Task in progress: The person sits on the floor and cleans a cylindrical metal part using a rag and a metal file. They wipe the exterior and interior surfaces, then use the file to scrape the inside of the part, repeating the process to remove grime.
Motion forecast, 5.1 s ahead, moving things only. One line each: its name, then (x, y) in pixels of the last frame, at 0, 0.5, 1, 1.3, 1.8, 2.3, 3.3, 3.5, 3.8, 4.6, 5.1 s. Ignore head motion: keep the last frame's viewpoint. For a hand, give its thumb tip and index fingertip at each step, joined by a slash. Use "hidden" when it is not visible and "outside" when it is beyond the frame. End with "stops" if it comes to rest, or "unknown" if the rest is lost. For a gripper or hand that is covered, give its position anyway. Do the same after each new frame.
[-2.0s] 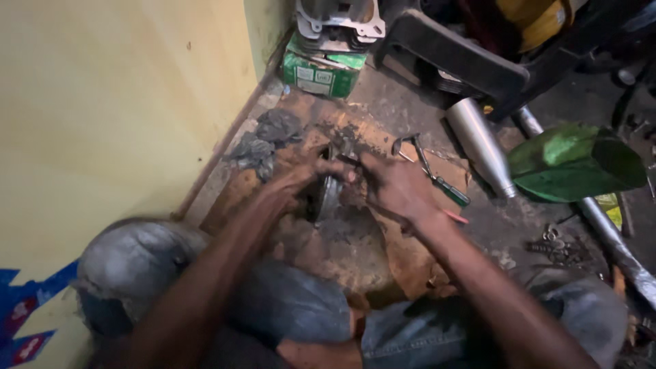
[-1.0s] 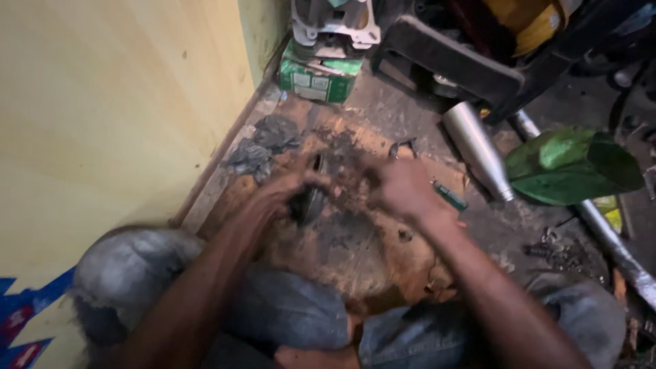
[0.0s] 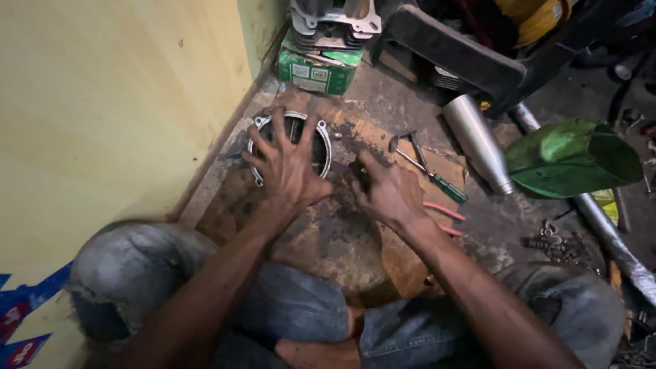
round metal engine cover: (292, 149) (294, 144) (289, 149) (300, 151) (301, 146) (304, 148) (303, 143) (316, 152) (318, 156) (317, 161) (318, 162)
flat metal scraper blade: (361, 172) (365, 175) (366, 179) (367, 181) (368, 181) (369, 183) (380, 183) (368, 176) (355, 187) (368, 187) (373, 185)
left hand: (332, 184)/(313, 115) (329, 188)/(324, 115) (329, 189)/(313, 114) (320, 183)/(322, 121) (330, 184)/(331, 122) (334, 189)/(333, 123) (331, 181)/(323, 118) (347, 178)/(330, 125) (336, 189)/(331, 129) (337, 199)/(334, 129) (353, 196)/(331, 133)
right hand: (353, 183)/(361, 162) (356, 182)/(355, 169) (367, 191)/(365, 183) (370, 185)/(375, 174) (360, 186)/(358, 173) (366, 185)/(362, 175) (377, 194)/(385, 187) (378, 185)/(380, 178) (364, 194)/(364, 187) (366, 192)/(369, 184) (370, 177)/(363, 168)

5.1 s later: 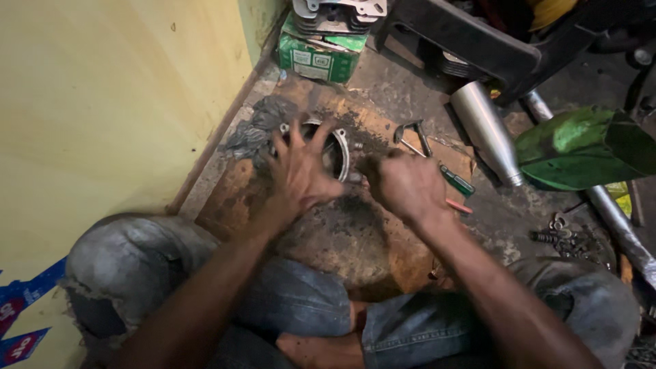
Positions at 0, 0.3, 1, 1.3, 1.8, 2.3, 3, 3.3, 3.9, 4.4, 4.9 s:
round metal engine cover: (318, 154) (313, 152) (315, 162) (314, 161) (320, 163) (319, 162) (330, 157) (327, 156) (316, 155) (331, 159) (319, 160)
flat metal scraper blade: (374, 177) (378, 176) (363, 172) (367, 174) (374, 175) (371, 172) (369, 161) (375, 159) (369, 178) (369, 184) (364, 188)
left hand: (353, 189)/(330, 123) (351, 185)/(322, 121) (345, 188)/(319, 123) (345, 187)/(317, 123) (346, 190)/(316, 124) (347, 188)/(318, 123) (351, 187)/(329, 119) (343, 190)/(331, 120) (351, 183)/(329, 118) (344, 198)/(335, 122) (344, 194)/(324, 120)
right hand: (371, 169)/(364, 160) (366, 178)/(367, 163) (357, 180)/(364, 169) (356, 185)/(353, 175) (362, 178)/(361, 170) (361, 178)/(365, 166) (369, 169)/(372, 158) (377, 169)/(386, 159) (359, 180)/(362, 168) (376, 190)/(374, 188) (372, 177)/(373, 180)

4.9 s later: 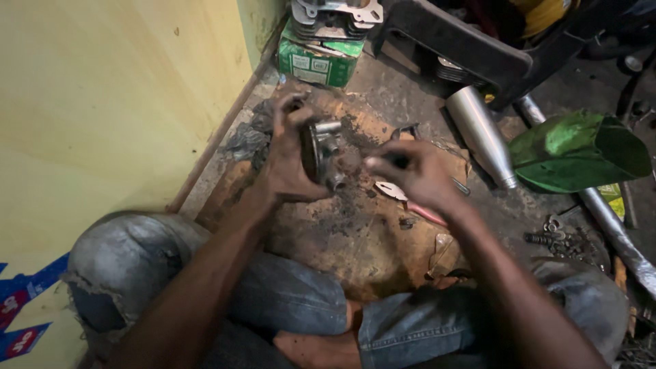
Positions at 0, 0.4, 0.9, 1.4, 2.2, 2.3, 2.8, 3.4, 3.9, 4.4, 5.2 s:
round metal engine cover: (317, 154) (328, 160) (330, 162) (330, 162) (325, 153) (320, 155) (326, 193) (330, 194) (328, 197) (326, 198) (323, 198)
flat metal scraper blade: (362, 182) (358, 186) (361, 186) (363, 182) (364, 175) (365, 166) (354, 174) (353, 163) (342, 161) (333, 160) (365, 157)
left hand: (341, 188)/(322, 114) (336, 197)/(335, 129) (341, 199)/(337, 129) (340, 196)/(337, 129) (335, 183)/(324, 119) (322, 165)/(319, 119) (300, 137)/(326, 147) (308, 134)/(345, 154) (315, 139)/(349, 159) (310, 141)/(345, 159) (297, 135)/(333, 152)
right hand: (369, 171)/(370, 174) (371, 190)/(377, 189) (369, 192)/(375, 183) (374, 187)/(377, 184) (373, 179)/(370, 168) (375, 175)/(369, 162) (353, 183)/(348, 173) (349, 171)/(346, 156) (347, 170)/(346, 166) (338, 173)/(338, 157) (361, 168)/(361, 148)

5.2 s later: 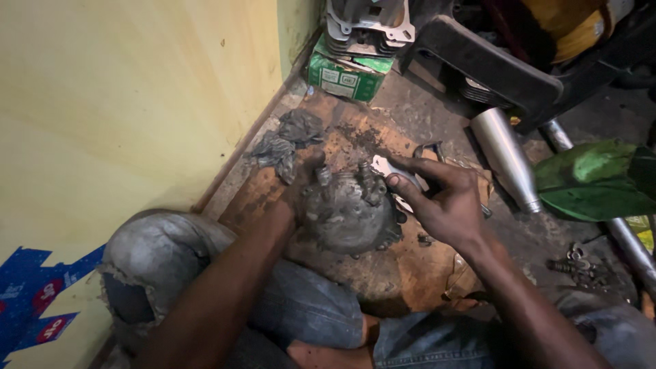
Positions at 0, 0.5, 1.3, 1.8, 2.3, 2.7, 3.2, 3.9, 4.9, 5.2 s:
round metal engine cover: (348, 210) (349, 194) (347, 196) (349, 187) stops
left hand: (328, 147)/(361, 166) (338, 149)/(364, 170) (351, 157)/(364, 157) (366, 162)/(368, 148) (372, 168)/(366, 147) (374, 177)/(368, 145) (365, 170)/(369, 147) (376, 180)/(370, 144) (383, 184)/(366, 153) (387, 190)/(370, 153)

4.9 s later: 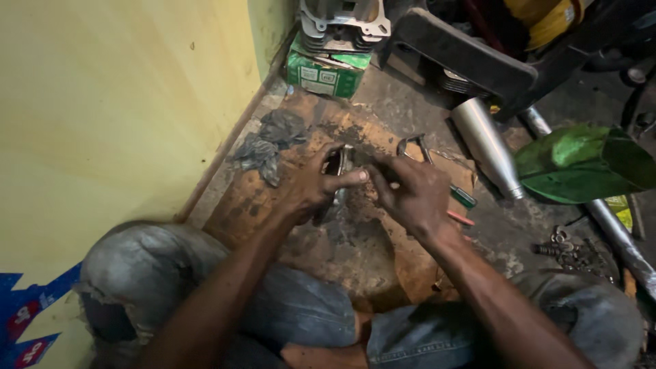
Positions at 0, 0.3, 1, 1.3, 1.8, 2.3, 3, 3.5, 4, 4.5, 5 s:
round metal engine cover: (334, 182) (334, 182) (334, 176) (340, 170) (318, 165) (310, 161) (313, 161) (323, 182) (318, 177) (324, 179) (329, 181)
flat metal scraper blade: (375, 167) (363, 165) (369, 168) (372, 161) (380, 158) (378, 161) (376, 191) (375, 213) stops
red-handled pliers: (437, 215) (437, 215) (437, 215) (437, 215) hidden hidden hidden (426, 210) (403, 171) (387, 166) (382, 170)
left hand: (363, 180)/(346, 149) (367, 186)/(350, 149) (367, 183)/(336, 137) (375, 184)/(339, 131) (368, 194)/(334, 129) (359, 200)/(341, 133) (365, 189)/(324, 128) (322, 160)/(334, 158) (335, 176)/(330, 156) (349, 183)/(328, 142) (339, 202)/(346, 147)
right hand: (371, 173)/(375, 160) (376, 176)/(368, 166) (373, 176)/(374, 169) (372, 167)/(374, 151) (382, 162)/(385, 161) (374, 166)/(375, 153) (378, 187)/(377, 169) (427, 221)/(445, 212) (414, 197)/(408, 182) (391, 201)/(390, 167) (379, 199)/(393, 189)

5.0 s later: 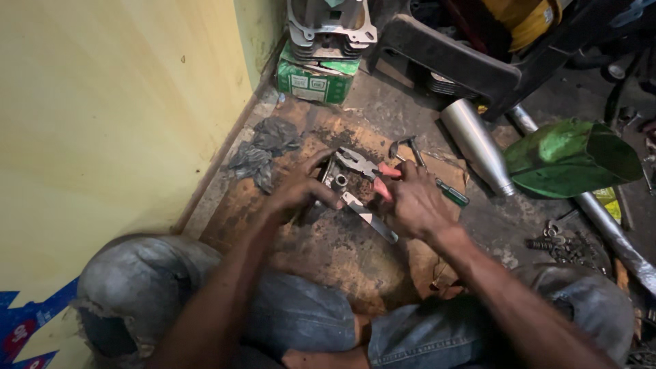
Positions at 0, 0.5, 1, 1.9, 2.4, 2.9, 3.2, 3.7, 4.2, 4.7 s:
round metal engine cover: (323, 187) (323, 191) (319, 176) (309, 196) (300, 172) (317, 173) (316, 184) (315, 173) (308, 178) (289, 174)
red-handled pliers: (375, 174) (376, 174) (372, 186) (355, 222) (349, 202) (362, 196) (357, 200) (361, 193) (349, 210) (346, 201)
left hand: (334, 207)/(339, 152) (327, 216)/(341, 157) (334, 167)/(322, 141) (333, 163)/(311, 157) (315, 129)/(301, 125) (335, 146)/(310, 139) (343, 169)/(327, 163) (337, 159)/(320, 157) (324, 135)/(316, 119) (304, 121)/(291, 121)
right hand: (373, 203)/(386, 193) (390, 211)/(391, 194) (376, 206)/(373, 202) (347, 235)/(350, 238) (347, 220)/(355, 228) (362, 211)/(347, 214) (354, 218)/(352, 221) (356, 219)/(359, 215) (343, 226)/(342, 228) (346, 216)/(348, 231)

